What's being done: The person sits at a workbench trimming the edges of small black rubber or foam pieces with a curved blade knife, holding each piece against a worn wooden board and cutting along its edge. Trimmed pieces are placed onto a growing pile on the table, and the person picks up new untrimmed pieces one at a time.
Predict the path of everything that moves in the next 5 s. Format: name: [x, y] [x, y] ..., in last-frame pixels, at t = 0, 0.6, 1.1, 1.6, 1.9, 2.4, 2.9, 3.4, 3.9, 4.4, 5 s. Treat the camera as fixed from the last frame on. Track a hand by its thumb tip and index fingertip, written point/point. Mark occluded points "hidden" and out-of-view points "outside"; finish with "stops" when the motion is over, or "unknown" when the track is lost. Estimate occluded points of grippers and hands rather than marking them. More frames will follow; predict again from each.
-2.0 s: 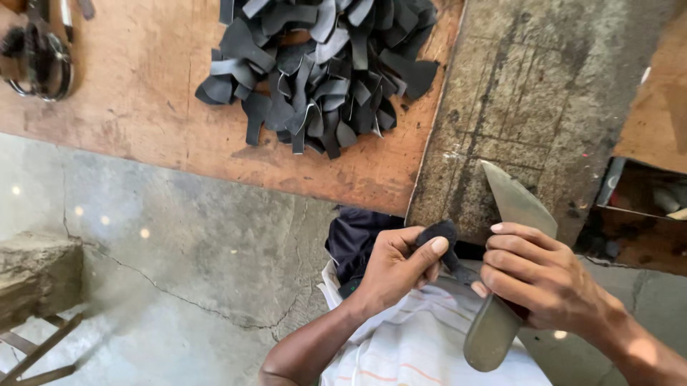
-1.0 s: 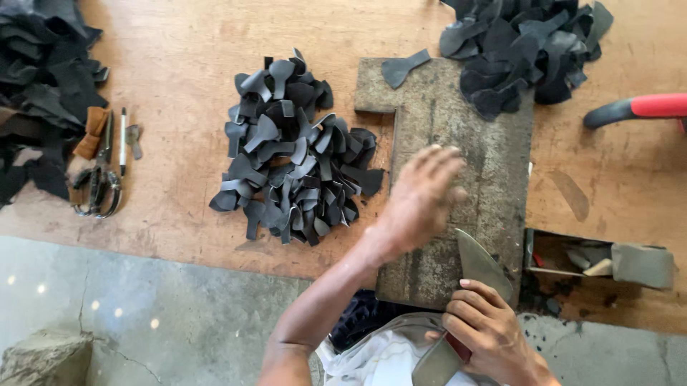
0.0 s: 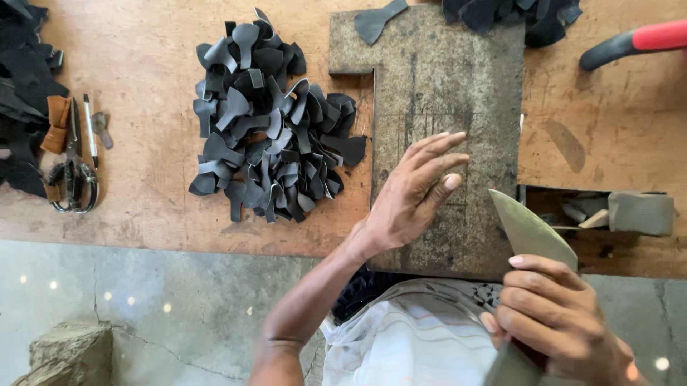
curved blade knife: [540, 257] [593, 264] [575, 248] [489, 220] [489, 216] [488, 216] [487, 217] [486, 215] [488, 214] [490, 215] [501, 233]
small black flared rubber piece: [348, 148] [348, 148] [348, 148] [348, 148] [362, 161] [389, 185] [417, 185] [419, 190] [418, 191] [424, 188] [419, 219]
left hand: [458, 182]/[468, 154] [471, 199]/[467, 154] [522, 354]/[535, 330] [379, 177]/[375, 167] [354, 162]/[364, 120] [407, 190]/[403, 180] [421, 193]/[421, 163] [419, 195]/[427, 179] [420, 197]/[425, 172] [416, 195]/[422, 177] [417, 221]/[424, 220]
right hand: [482, 309]/[501, 314] [517, 310]/[538, 308] [512, 290]/[533, 304] [440, 260]/[450, 258] [436, 256]/[448, 254] [434, 257]/[447, 255] [433, 254]/[444, 253] [433, 252]/[445, 253] [433, 252]/[446, 251] [433, 253]/[446, 252] [452, 279]/[471, 276]

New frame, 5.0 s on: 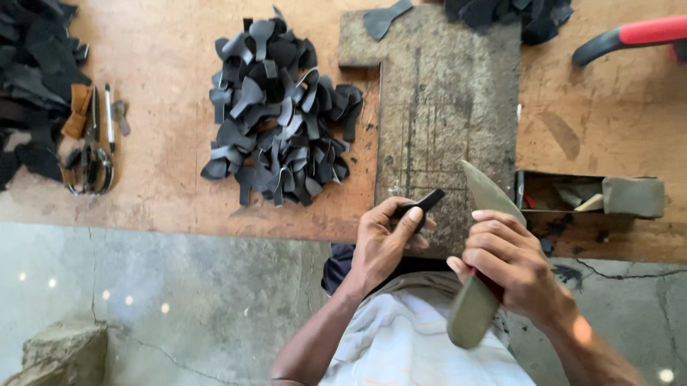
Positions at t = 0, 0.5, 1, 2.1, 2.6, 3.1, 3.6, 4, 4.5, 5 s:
curved blade knife: [497, 217] [477, 290] [470, 297] [474, 301] [454, 287] [452, 281] [456, 279] [467, 225] [498, 253] [470, 295]
small black flared rubber piece: [419, 208] [429, 256] [432, 262] [434, 259] [431, 272] [429, 271] [427, 270] [425, 269] [418, 261] [418, 251]
left hand: [417, 210]/[423, 210] [420, 256]/[435, 269] [431, 254]/[444, 259] [439, 256]/[444, 277] [443, 269]/[452, 272] [439, 265]/[449, 273] [443, 270]/[450, 278] [423, 273]/[438, 295] [419, 266]/[431, 273] [424, 258]/[437, 273]
right hand: [450, 262]/[469, 258] [438, 347]/[459, 340] [426, 346]/[442, 340] [442, 359]/[461, 357] [429, 346]/[443, 338] [426, 342]/[441, 335] [429, 343]/[438, 331] [437, 268]/[451, 268] [452, 295]/[469, 293] [439, 355]/[456, 352]

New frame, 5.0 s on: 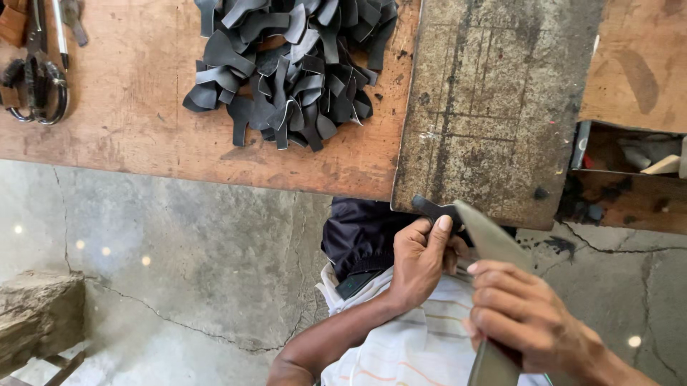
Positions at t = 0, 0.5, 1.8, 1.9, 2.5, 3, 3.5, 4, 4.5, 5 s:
curved blade knife: [502, 263] [496, 261] [476, 200] [487, 194] [498, 268] [491, 228] [496, 265] [482, 252] [470, 242] [499, 181]
small black flared rubber piece: [440, 212] [443, 209] [436, 234] [439, 231] [439, 216] [449, 223] [444, 217] [439, 224] [434, 235] [431, 205]
left hand: [445, 220]/[457, 238] [458, 215]/[466, 242] [458, 246]/[459, 255] [455, 242]/[460, 269] [455, 224]/[466, 252] [461, 229]/[462, 250] [460, 225]/[466, 256] [459, 234]/[464, 252] [456, 247]/[464, 258] [446, 225]/[461, 236]
right hand: [460, 326]/[480, 324] [449, 319]/[466, 316] [449, 265]/[448, 252] [451, 256]/[458, 247] [471, 340]/[475, 327] [461, 302]/[473, 286] [467, 341]/[474, 326] [453, 327]/[468, 313] [459, 321]/[462, 305] [466, 242]/[479, 233]

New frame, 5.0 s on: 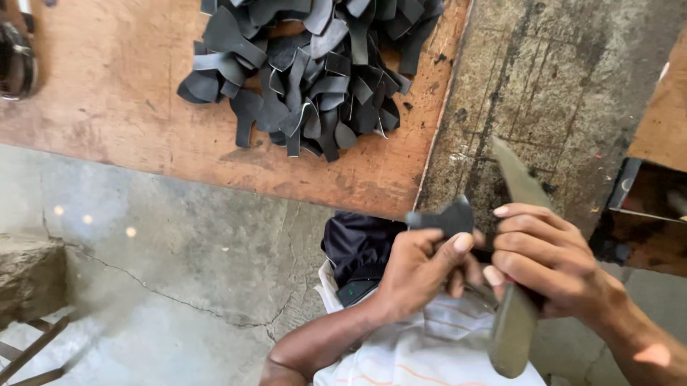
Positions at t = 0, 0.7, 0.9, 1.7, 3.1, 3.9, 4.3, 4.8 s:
curved blade knife: [528, 209] [536, 234] [543, 236] [508, 287] [488, 268] [541, 224] [546, 227] [565, 241]
small black flared rubber piece: [447, 220] [446, 178] [439, 187] [450, 226] [448, 236] [463, 255] [474, 237] outside
left hand: [462, 245]/[474, 256] [447, 191]/[449, 154] [445, 198]/[438, 180] [454, 231]/[461, 246] [464, 240]/[464, 254] [460, 256]/[465, 269] [476, 239]/[480, 223] [610, 15]/outside
right hand: [483, 269]/[499, 262] [483, 302]/[506, 289] [487, 303]/[510, 296] [466, 357]/[488, 352] [458, 342]/[467, 331] [491, 282]/[500, 268] [468, 281]/[490, 265] [498, 291]/[522, 290]

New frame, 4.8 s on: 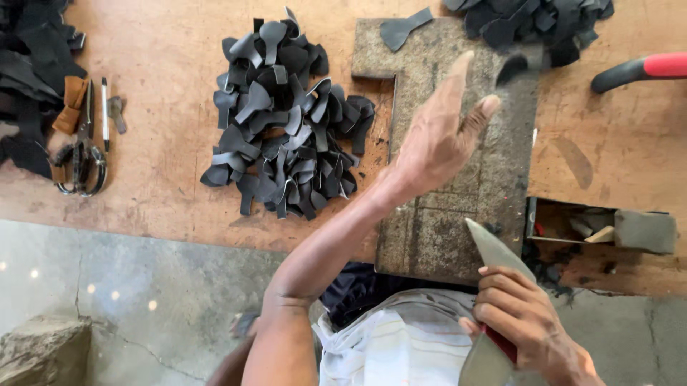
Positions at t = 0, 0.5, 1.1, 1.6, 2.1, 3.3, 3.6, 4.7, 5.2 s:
curved blade knife: [505, 270] [638, 268] [529, 243] [509, 234] [516, 238] [514, 258] [500, 291] [476, 318] [481, 322]
small black flared rubber piece: hidden hidden hidden [352, 111] hidden [416, 224] [436, 253] [438, 265] [440, 267]
left hand: [485, 107]/[474, 83] [497, 290]/[501, 232] [423, 180]/[427, 154] [355, 113]/[358, 99] [439, 196]/[448, 201] [420, 234]/[411, 220] [440, 261]/[434, 255] [438, 267]/[447, 274] [439, 272]/[446, 275]
right hand: [459, 320]/[478, 316] [609, 328]/[611, 326] [502, 275]/[512, 288] [482, 265]/[493, 274] [485, 268]/[497, 276] [473, 294]/[490, 298] [459, 343]/[477, 337] [446, 377]/[460, 373] outside/[459, 376]

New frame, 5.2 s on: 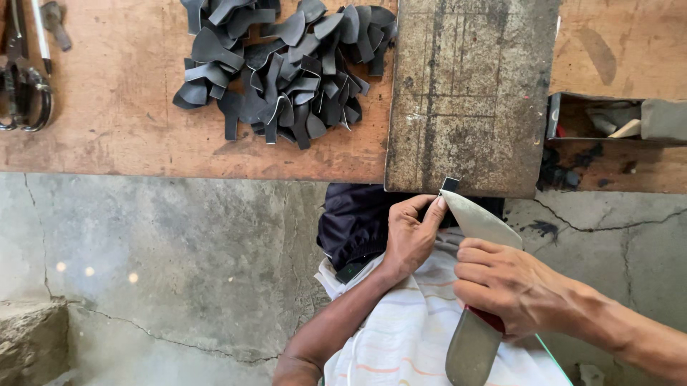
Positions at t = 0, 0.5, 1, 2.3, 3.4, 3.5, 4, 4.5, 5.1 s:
curved blade knife: [492, 240] [491, 244] [477, 234] [474, 231] [477, 238] [470, 231] [509, 214] [483, 237] [478, 240]
small black flared rubber piece: [444, 194] [450, 204] [443, 214] [440, 202] [453, 216] [446, 221] [460, 219] [453, 194] [454, 191]
left hand: [444, 199]/[450, 202] [451, 214]/[461, 217] [448, 221]/[459, 223] [441, 205]/[452, 209] [456, 216]/[459, 212] [454, 219]/[457, 216] [455, 224]/[469, 229] [450, 206]/[461, 213] [447, 198]/[457, 206]
right hand: [479, 317]/[472, 294] [482, 323]/[482, 303] [469, 309]/[467, 291] [445, 289]/[443, 283] [445, 298]/[449, 286] [440, 282]/[439, 272] [469, 277]/[481, 273] [457, 297]/[451, 288] [457, 308]/[449, 291]

